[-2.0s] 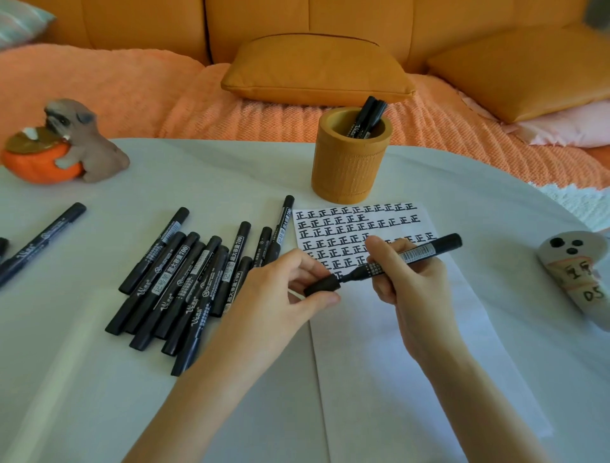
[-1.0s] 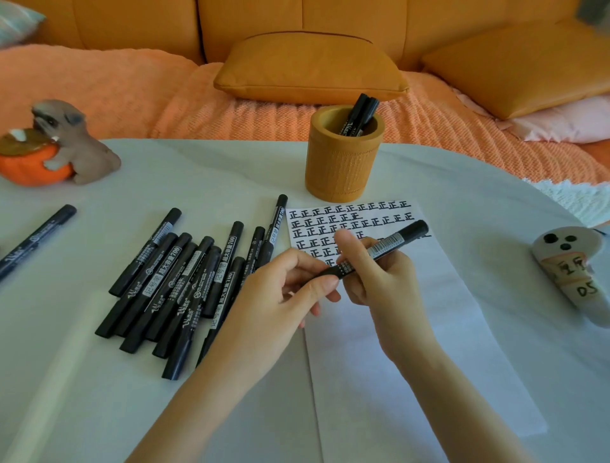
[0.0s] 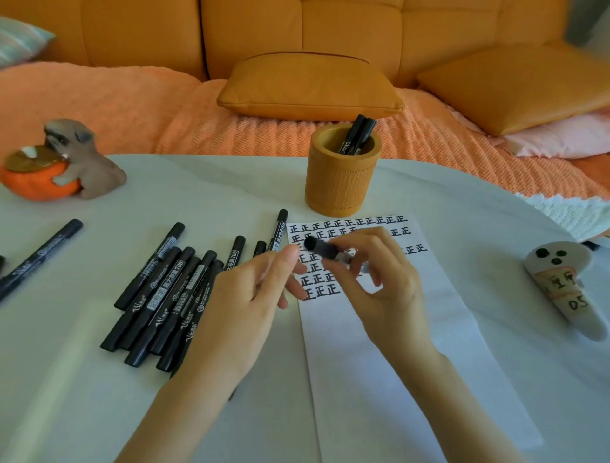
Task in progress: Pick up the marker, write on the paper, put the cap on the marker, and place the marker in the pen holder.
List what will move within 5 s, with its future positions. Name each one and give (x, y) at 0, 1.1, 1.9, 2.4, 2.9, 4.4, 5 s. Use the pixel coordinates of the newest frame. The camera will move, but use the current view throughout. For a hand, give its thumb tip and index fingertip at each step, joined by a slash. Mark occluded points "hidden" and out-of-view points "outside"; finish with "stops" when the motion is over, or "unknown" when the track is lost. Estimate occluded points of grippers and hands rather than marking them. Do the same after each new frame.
black marker: (338, 255) (360, 137) stops
black marker: hidden (254, 339) (271, 300) (318, 293) (330, 279) (398, 265) (389, 268)
black marker cap: hidden hidden hidden hidden (302, 295) (306, 330) (309, 332)
left hand: (295, 245)/(311, 278) (270, 269)/(280, 257) (283, 296)/(278, 271) (331, 300)/(325, 278) (327, 292)/(308, 307) (329, 340)/(341, 329) (331, 340)/(344, 326)
right hand: (332, 259)/(334, 245) (363, 133)/(371, 105) (354, 271)/(338, 265) (321, 267)/(311, 273) (369, 243)/(348, 258) (363, 258)/(372, 284) (353, 260)/(358, 276)

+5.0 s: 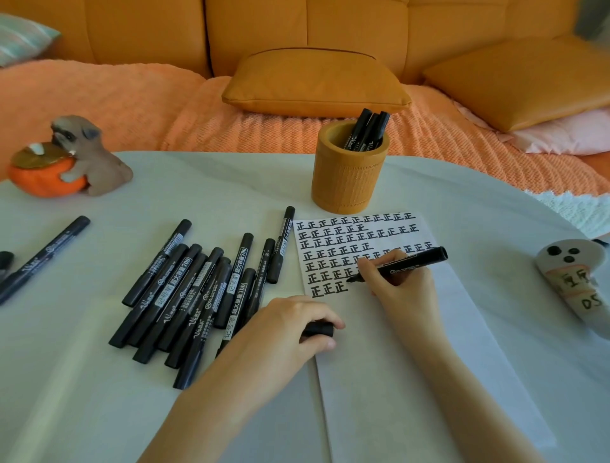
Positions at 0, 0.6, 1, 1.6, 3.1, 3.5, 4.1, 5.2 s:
black marker: (398, 265) (404, 265) (402, 266) (405, 266) (403, 268) (400, 268) (407, 265) (389, 276)
black marker cap: (317, 329) (317, 329) (318, 329) (318, 329) (318, 329) (318, 328) (318, 329) (326, 293)
left hand: (340, 338)/(353, 324) (337, 337)/(350, 323) (338, 337)/(350, 325) (338, 337)/(350, 325) (336, 337)/(349, 323) (337, 336)/(350, 322) (336, 336)/(349, 324) (352, 303)/(339, 288)
right hand: (361, 257)/(367, 273) (369, 257)/(372, 273) (365, 259)/(369, 274) (369, 261)/(372, 275) (366, 264)/(370, 278) (363, 265)/(370, 280) (373, 265)/(382, 279) (360, 254)/(379, 282)

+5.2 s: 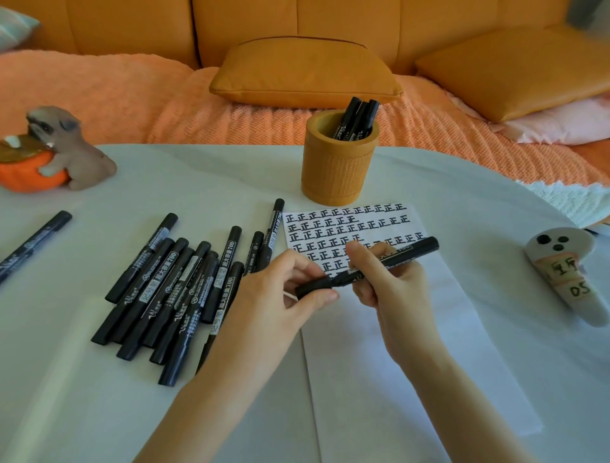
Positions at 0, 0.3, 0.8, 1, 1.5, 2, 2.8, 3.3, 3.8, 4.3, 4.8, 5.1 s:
black marker: (376, 266) (369, 268) (366, 262) (353, 252) (310, 268) (362, 161) (350, 108) (344, 108) (342, 115) stops
black marker: (271, 234) (271, 234) (271, 234) (271, 234) (271, 234) (271, 234) (271, 234) (271, 234) (271, 234) (266, 228) (260, 204) (278, 206)
black marker cap: (314, 285) (319, 289) (328, 283) hidden hidden hidden hidden hidden hidden hidden hidden hidden
left hand: (340, 295)/(327, 279) (349, 291)/(335, 286) (339, 284)/(339, 280) (329, 269)/(337, 269) (308, 250)/(303, 283) (286, 244)/(300, 265) (284, 251)/(297, 260) (285, 252)/(300, 260) (266, 249)/(281, 246) (240, 252)/(249, 236) (250, 243)/(256, 237) (285, 259)/(280, 251)
right hand: (349, 245)/(368, 273) (344, 254)/(355, 283) (328, 248)/(348, 286) (340, 225)/(334, 290) (314, 267)/(308, 251) (354, 167)/(362, 149) (354, 102)/(363, 66) (344, 114)/(349, 81) (344, 129)/(341, 120) (260, 231)/(285, 246) (272, 226)/(280, 244) (282, 236)/(287, 240)

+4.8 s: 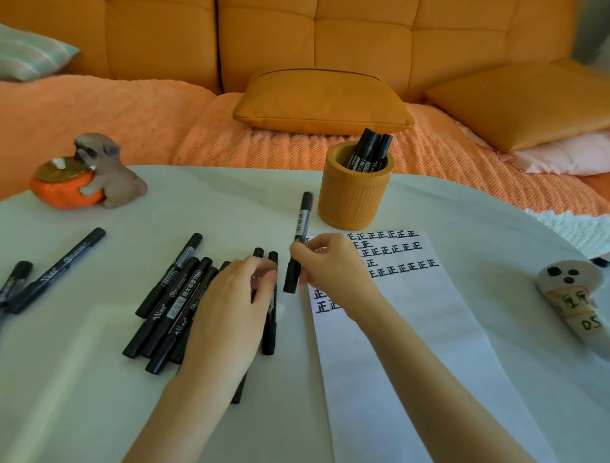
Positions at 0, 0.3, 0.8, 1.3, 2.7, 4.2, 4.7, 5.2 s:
black marker: (299, 241) (322, 247) (367, 294) (370, 292) (424, 277) (420, 281) stops
left hand: (274, 266)/(279, 261) (306, 283)/(301, 275) (337, 314)/(347, 310) (349, 312)/(353, 319) (341, 348)/(348, 333) stops
right hand: (293, 250)/(300, 267) (304, 261)/(309, 265) (343, 288)/(344, 309) (350, 290)/(353, 314) (392, 264)/(403, 299) (389, 270)/(393, 291) stops

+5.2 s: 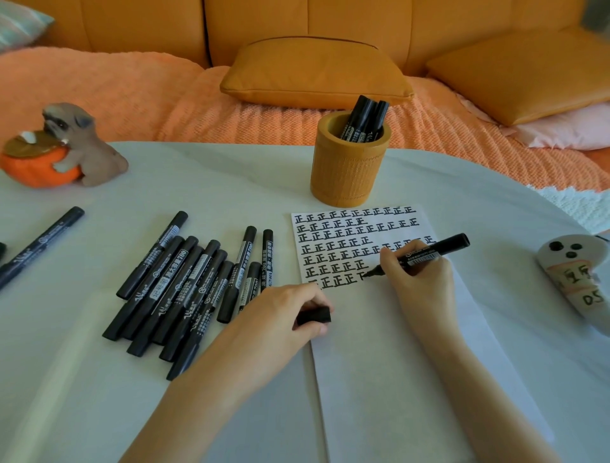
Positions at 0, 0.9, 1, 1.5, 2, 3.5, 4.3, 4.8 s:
black marker: (417, 257) (414, 258) (414, 258) (412, 259) (420, 257) (376, 267) (357, 249) (336, 267)
black marker cap: (314, 315) (314, 315) (314, 316) (314, 315) (314, 315) (329, 286) (315, 271) hidden
left hand: (331, 324)/(339, 310) (331, 325)/(338, 310) (332, 324)/(338, 310) (332, 324)/(338, 310) (331, 325)/(337, 311) (347, 293)/(346, 289) (337, 268)/(335, 268) (337, 255)/(325, 286)
right hand: (386, 248)/(392, 268) (379, 252)/(386, 270) (379, 252)/(386, 270) (377, 252)/(384, 272) (388, 252)/(397, 270) (350, 251)/(362, 281) (362, 231)/(350, 284) (329, 270)/(326, 258)

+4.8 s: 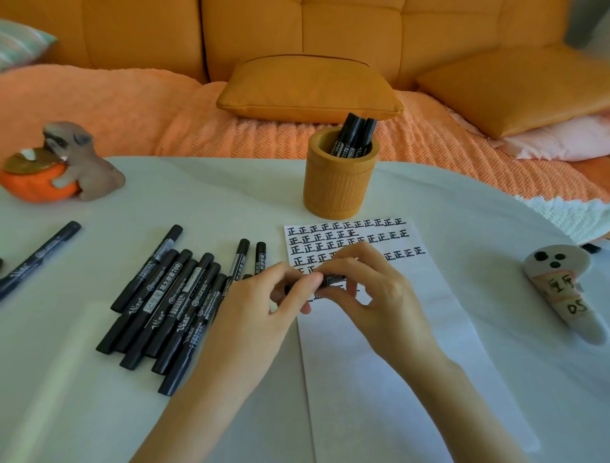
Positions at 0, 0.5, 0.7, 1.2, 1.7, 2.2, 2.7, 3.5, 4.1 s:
black marker: (322, 281) (369, 165) (373, 109) (349, 127) (344, 133) stops
black marker: (260, 260) (260, 260) (260, 260) (260, 260) (264, 269) (279, 252) (348, 271) (364, 266) (422, 263)
left hand: (324, 268)/(314, 298) (255, 273)/(259, 261) (258, 275)/(262, 262) (263, 277)/(261, 259) (281, 284)/(265, 252) (277, 270)/(273, 242) (328, 291)/(331, 271) (335, 286)/(329, 287) (326, 317)/(326, 296)
right hand: (317, 282)/(315, 270) (363, 154)/(368, 156) (371, 95)/(374, 98) (350, 128)/(365, 89) (353, 152)/(373, 124) (364, 264)/(360, 242) (333, 261)/(326, 271) (353, 250)/(348, 265) (390, 248)/(385, 260)

